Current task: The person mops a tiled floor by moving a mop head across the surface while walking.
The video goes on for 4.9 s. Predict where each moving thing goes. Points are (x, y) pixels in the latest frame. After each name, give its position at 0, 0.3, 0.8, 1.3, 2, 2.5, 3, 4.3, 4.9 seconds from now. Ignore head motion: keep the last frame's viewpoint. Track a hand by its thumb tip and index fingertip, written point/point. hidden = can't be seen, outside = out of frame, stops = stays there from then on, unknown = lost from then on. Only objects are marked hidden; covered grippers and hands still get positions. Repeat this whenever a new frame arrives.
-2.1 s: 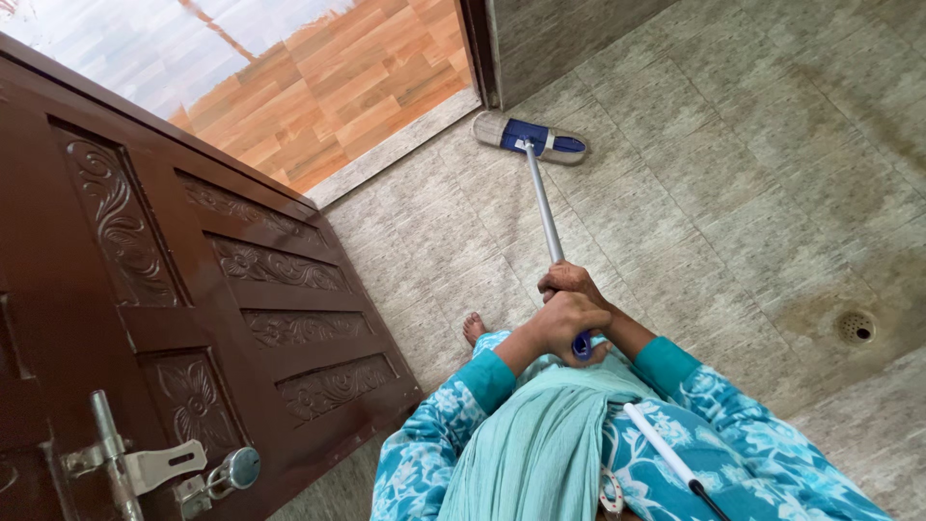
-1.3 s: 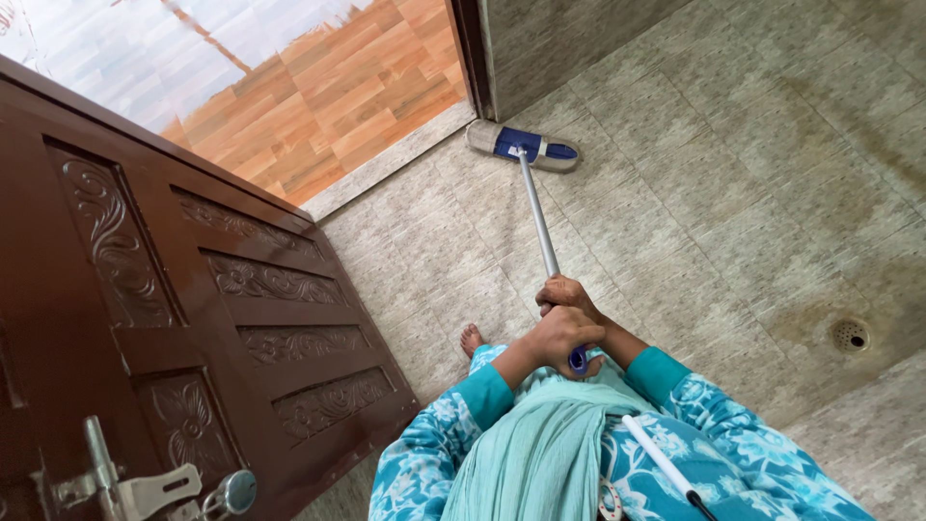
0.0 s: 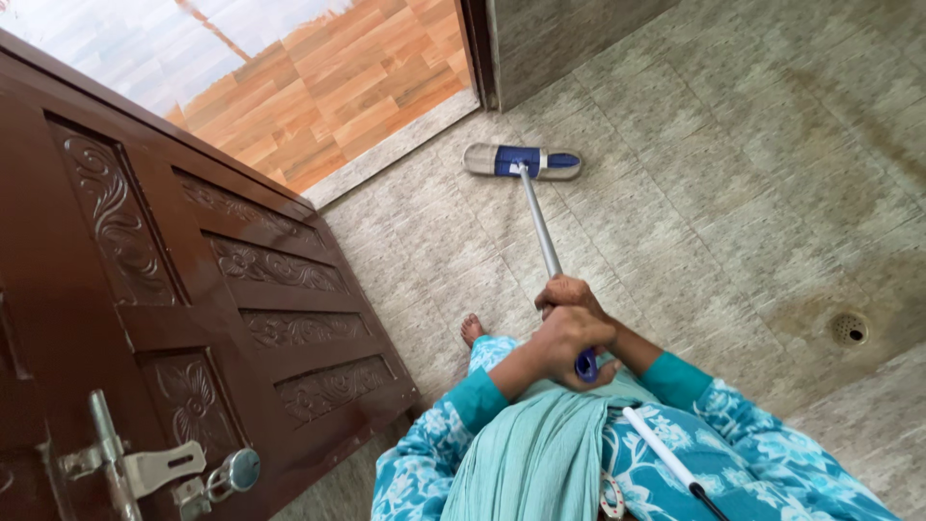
blue flat mop with silver handle: (540, 223) (540, 217) (535, 211) (536, 207) (533, 211) (532, 206) (532, 216) (525, 207) (527, 216)
left hand: (613, 367)/(597, 355) (611, 360)/(593, 347) (600, 355)/(584, 344) (604, 352)/(589, 339) (603, 362)/(586, 348) (601, 348)/(586, 336) (609, 366)/(591, 351) (585, 347)/(574, 334) (597, 364)/(584, 350)
right hand: (542, 309)/(541, 303) (541, 300)/(548, 299) (535, 302)/(535, 297) (539, 297)/(545, 292) (533, 306)/(531, 301) (535, 298)/(534, 293) (536, 307)/(542, 301) (525, 299)/(525, 294) (527, 311)/(532, 304)

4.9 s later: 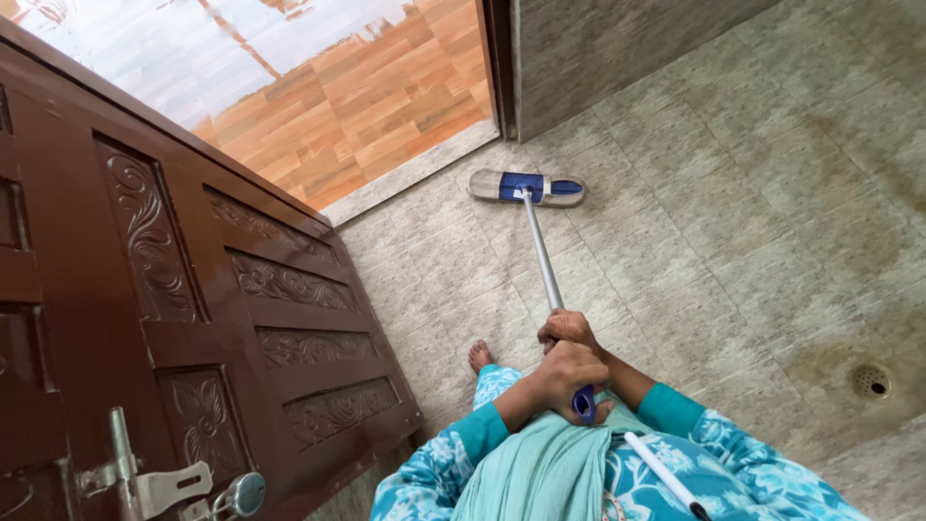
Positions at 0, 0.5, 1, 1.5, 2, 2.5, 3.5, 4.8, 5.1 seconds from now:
blue flat mop with silver handle: (543, 252) (539, 252) (538, 254) (535, 258) (533, 256) (532, 259) (529, 259) (524, 239) (525, 242)
left hand: (609, 405)/(596, 390) (607, 399)/(591, 384) (609, 409)/(598, 394) (612, 402)/(595, 386) (612, 409)/(595, 396) (611, 407)/(595, 391) (607, 402)/(588, 390) (601, 382)/(587, 367) (599, 381)/(585, 367)

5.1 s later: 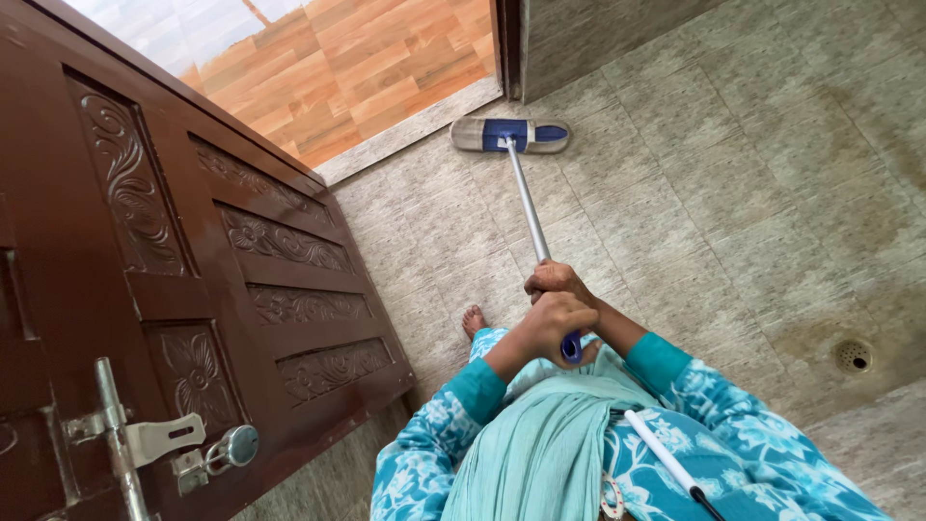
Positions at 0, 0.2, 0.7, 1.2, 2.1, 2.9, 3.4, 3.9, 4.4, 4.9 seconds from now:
blue flat mop with silver handle: (528, 204) (529, 223) (528, 204) (528, 227) (526, 233) (518, 229) (514, 214) (514, 230) (512, 209) (516, 232)
left hand: (596, 347)/(582, 333) (606, 372)/(590, 357) (596, 350)/(583, 337) (607, 383)/(588, 366) (605, 385)/(587, 371) (588, 374)/(573, 361) (580, 363)/(567, 349) (593, 381)/(577, 366) (580, 357)/(569, 344) (601, 387)/(586, 370)
right hand: (528, 295)/(531, 290) (534, 314)/(534, 307) (533, 297)/(535, 293) (533, 320)/(535, 314) (530, 318)/(533, 315) (523, 319)/(522, 312) (520, 311)/(524, 303) (521, 322)/(524, 314) (522, 308)/(526, 301) (523, 328)/(529, 322)

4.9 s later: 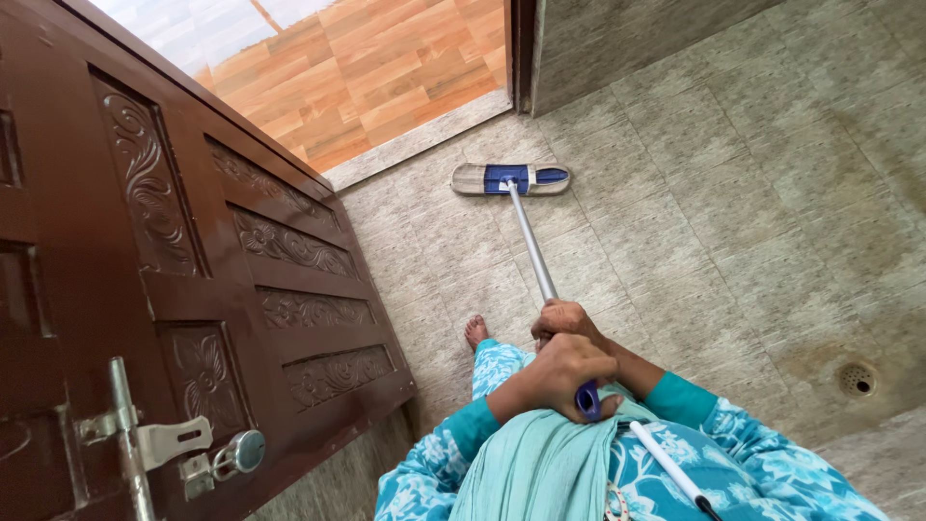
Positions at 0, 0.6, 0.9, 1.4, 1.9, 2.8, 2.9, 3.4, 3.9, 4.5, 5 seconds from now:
blue flat mop with silver handle: (532, 245) (528, 227) (530, 245) (523, 228) (523, 239) (522, 242) (521, 238) (517, 224) (518, 225) (519, 246) (514, 226)
left hand: (615, 404)/(600, 385) (606, 372)/(589, 358) (615, 402)/(596, 383) (597, 379)/(584, 366) (609, 398)/(592, 381) (608, 393)/(589, 377) (607, 393)/(590, 377) (590, 362)/(574, 350) (597, 360)/(578, 348) (602, 387)/(583, 375) (582, 374)/(571, 362)
right hand: (534, 340)/(541, 335) (536, 318)/(538, 313) (538, 341)/(541, 334) (532, 325)/(533, 320) (531, 336)/(538, 329) (534, 331)/(537, 327) (533, 335)/(538, 326) (524, 311)/(526, 307) (527, 306)/(532, 304) (531, 334)/(531, 327) (523, 322)/(526, 316)

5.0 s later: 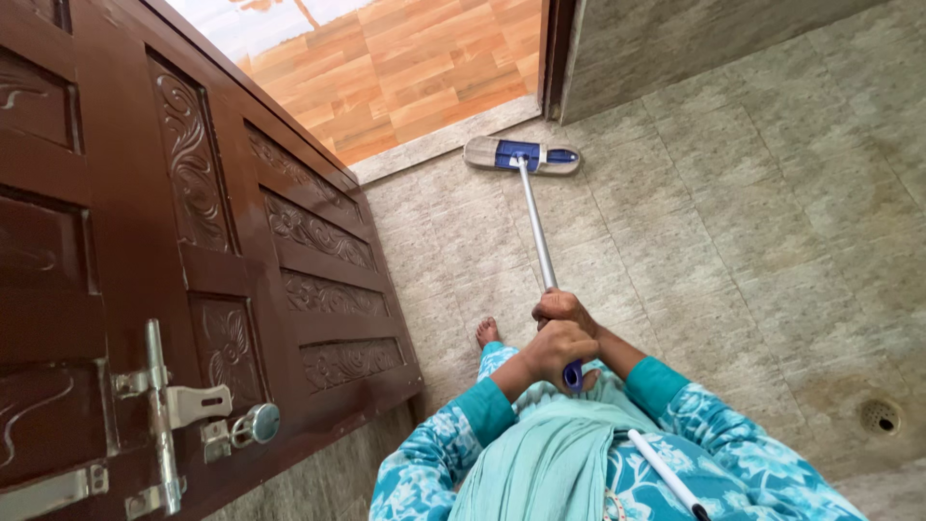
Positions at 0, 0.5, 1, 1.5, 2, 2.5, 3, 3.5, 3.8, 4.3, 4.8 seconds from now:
blue flat mop with silver handle: (537, 226) (539, 246) (534, 236) (538, 255) (533, 242) (532, 250) (530, 251) (532, 245) (531, 240) (536, 256) (533, 246)
left hand: (594, 377)/(584, 363) (608, 403)/(591, 387) (596, 387)/(584, 372) (615, 411)/(600, 393) (597, 391)/(583, 376) (607, 401)/(592, 388) (602, 393)/(588, 377) (607, 397)/(593, 384) (606, 392)/(593, 377) (624, 419)/(602, 397) (617, 392)/(600, 377)
right hand: (538, 322)/(541, 316) (538, 338)/(543, 332) (534, 336)/(537, 328) (540, 346)/(547, 341) (534, 335)/(537, 330) (539, 338)/(543, 335) (536, 338)/(536, 330) (540, 336)/(547, 333) (542, 335)/(543, 329) (543, 344)/(548, 343) (545, 330)/(545, 326)

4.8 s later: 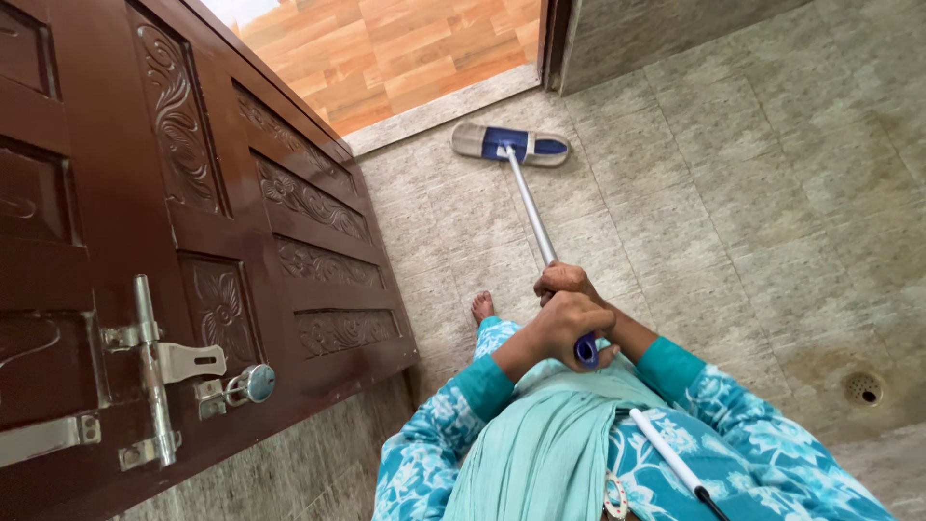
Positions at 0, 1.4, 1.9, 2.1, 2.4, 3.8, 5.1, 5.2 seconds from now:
blue flat mop with silver handle: (531, 208) (526, 215) (521, 205) (522, 218) (521, 209) (513, 209) (512, 197) (509, 194)
left hand: (612, 352)/(595, 338) (611, 363)/(594, 347) (597, 349)/(582, 334) (603, 359)/(587, 344) (602, 355)/(583, 343) (589, 351)/(573, 338) (584, 348)/(566, 332) (578, 335)/(563, 322)
right hand: (541, 296)/(541, 292) (532, 299)/(540, 299) (530, 298)/(530, 294) (532, 308)/(534, 303) (533, 302)/(537, 300) (523, 308)/(525, 298) (523, 299)/(527, 294) (519, 292)/(523, 286)

